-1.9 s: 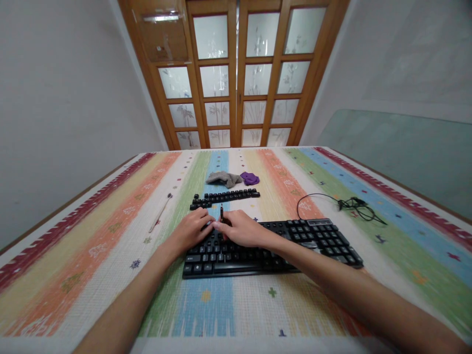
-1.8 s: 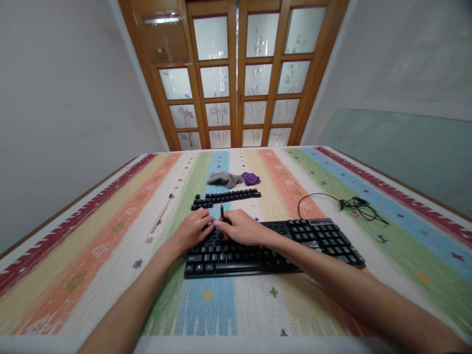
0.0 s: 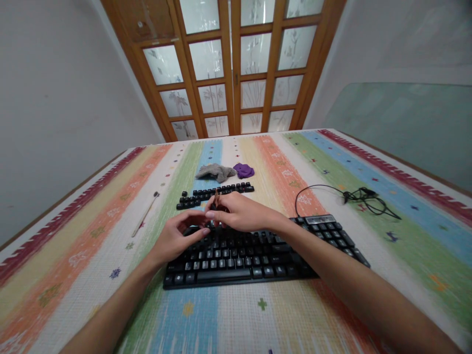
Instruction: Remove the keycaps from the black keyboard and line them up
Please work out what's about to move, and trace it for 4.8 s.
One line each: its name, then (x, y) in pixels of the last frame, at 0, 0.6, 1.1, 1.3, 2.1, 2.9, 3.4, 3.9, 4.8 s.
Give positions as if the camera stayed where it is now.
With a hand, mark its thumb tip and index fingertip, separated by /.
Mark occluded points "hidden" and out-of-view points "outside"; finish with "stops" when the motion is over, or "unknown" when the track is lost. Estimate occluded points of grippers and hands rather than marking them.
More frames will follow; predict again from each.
wire keycap puller: (215, 206) (213, 203) (224, 188) (229, 181) (222, 220) (211, 233) (214, 211) (226, 199) (225, 201)
black keycap: (210, 225) (203, 217) (203, 203) (203, 203) hidden (202, 203) stops
left hand: (207, 230)/(208, 218) (200, 220)/(201, 216) (202, 204)/(204, 203) (202, 204)/(205, 202) (208, 212)/(207, 214) (210, 220)/(208, 226) (206, 222)/(208, 226) (216, 222)/(218, 218) (218, 222)/(219, 220)
right hand: (206, 215)/(206, 220) (207, 211)/(208, 215) (214, 197)/(217, 203) (218, 193)/(221, 198) (216, 241)/(224, 242) (208, 247)/(217, 245) (208, 224)/(212, 231) (221, 208)/(222, 213) (218, 211)/(221, 216)

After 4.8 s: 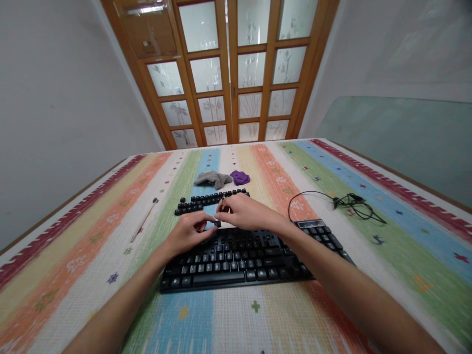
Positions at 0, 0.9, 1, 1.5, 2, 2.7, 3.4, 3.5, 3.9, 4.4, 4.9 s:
wire keycap puller: (221, 206) (224, 201) (224, 201) (222, 203) (222, 204) (227, 226) (223, 224) (226, 220) (228, 226) (213, 238) (218, 217)
black keycap: (218, 224) (204, 208) stops
left hand: (214, 227)/(215, 225) (203, 212)/(202, 211) (203, 211)/(202, 211) (204, 211)/(203, 206) (204, 211)/(204, 209) (213, 225)/(214, 221) (218, 233)/(216, 238) stops
right hand: (214, 215)/(217, 220) (217, 212)/(221, 216) (217, 212)/(221, 215) (215, 214)/(221, 218) (215, 217)/(218, 219) (221, 243)/(219, 243) (216, 243)/(216, 247) (219, 238)/(217, 242) (221, 246)/(218, 245) (209, 255)/(219, 251) (208, 234)/(219, 237)

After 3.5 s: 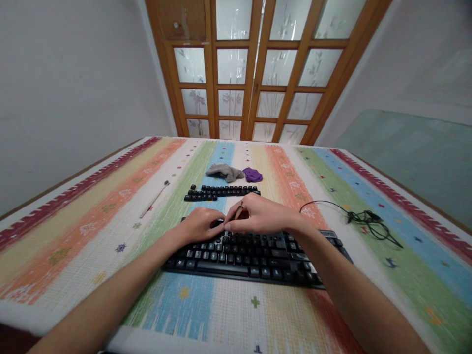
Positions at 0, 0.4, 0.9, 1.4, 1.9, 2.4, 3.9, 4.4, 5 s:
wire keycap puller: (237, 213) (238, 220) (221, 228) (229, 209) (238, 201) (237, 202) (258, 186) (257, 190) (260, 186)
black keycap: hidden hidden hidden hidden (232, 223) (231, 222) (218, 198) stops
left hand: (226, 224)/(220, 229) (226, 225)/(223, 229) (219, 225)/(217, 229) (222, 225)/(219, 229) (228, 227)/(227, 222) (229, 226)/(227, 222) (216, 202)/(216, 200) stops
right hand: (229, 229)/(226, 232) (230, 237)/(225, 236) (216, 244)/(225, 242) (218, 223)/(226, 228) (228, 214)/(229, 216) (228, 215)/(228, 215) (246, 198)/(245, 201) (246, 204)/(244, 206) (249, 201)/(247, 203)

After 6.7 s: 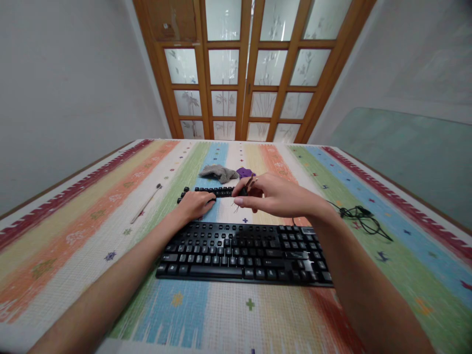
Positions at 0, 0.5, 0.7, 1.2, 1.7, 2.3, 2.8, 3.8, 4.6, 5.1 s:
wire keycap puller: (248, 187) (248, 185) (250, 194) (241, 217) (247, 221) (230, 231) (233, 209) (238, 212) (254, 225) (257, 225)
black keycap: hidden hidden hidden hidden hidden hidden hidden (223, 231) (217, 198) (218, 200)
left hand: (212, 202)/(213, 200) (205, 202)/(203, 197) (208, 211)/(206, 215) (219, 237)/(222, 238) (217, 239)/(224, 240) (221, 238)/(222, 239) (219, 238)/(228, 235) (221, 230)/(221, 228) (219, 200)/(218, 200) (219, 201)/(217, 203)
right hand: (235, 202)/(233, 203) (236, 201)/(235, 202) (237, 211)/(236, 212) (225, 232)/(228, 235) (232, 227)/(237, 239) (219, 242)/(226, 248) (224, 209)/(230, 220) (231, 215)/(234, 225) (245, 231)/(247, 243) (247, 230)/(249, 242)

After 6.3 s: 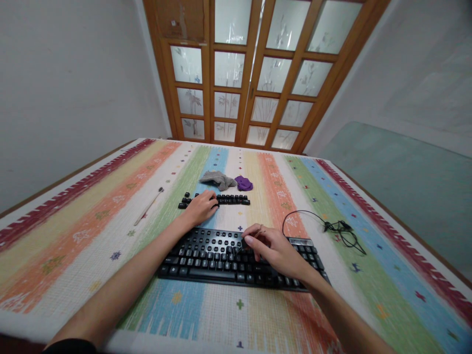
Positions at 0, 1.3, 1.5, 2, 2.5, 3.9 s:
wire keycap puller: (255, 236) (257, 241) (257, 246) (237, 252) (234, 226) (245, 209)
left hand: (216, 206)/(216, 208) (219, 245)/(225, 243) (218, 246)/(226, 242) (218, 247)/(227, 241) (218, 247)/(227, 242) (238, 233)/(238, 223)
right hand: (245, 238)/(243, 244) (246, 242)/(244, 243) (247, 246)/(243, 245) (232, 253)/(226, 249) (227, 232)/(229, 240) (241, 214)/(239, 220)

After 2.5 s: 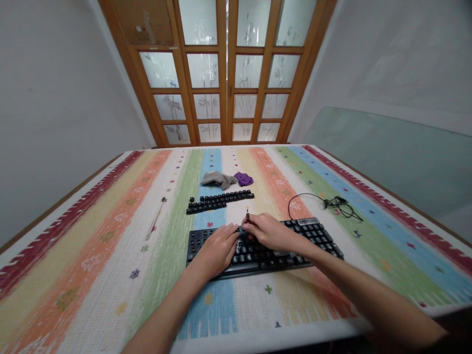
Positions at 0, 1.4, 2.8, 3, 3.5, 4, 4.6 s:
wire keycap puller: (247, 219) (256, 201) (261, 201) (263, 201) (266, 204) stops
black keycap: hidden (262, 222) (232, 203) stops
left hand: (235, 243)/(242, 236) (253, 225)/(250, 216) (226, 204)/(226, 205) stops
right hand: (242, 226)/(245, 234) (254, 206)/(252, 212) (258, 208)/(258, 214) (260, 209)/(258, 213) (262, 210)/(259, 215) stops

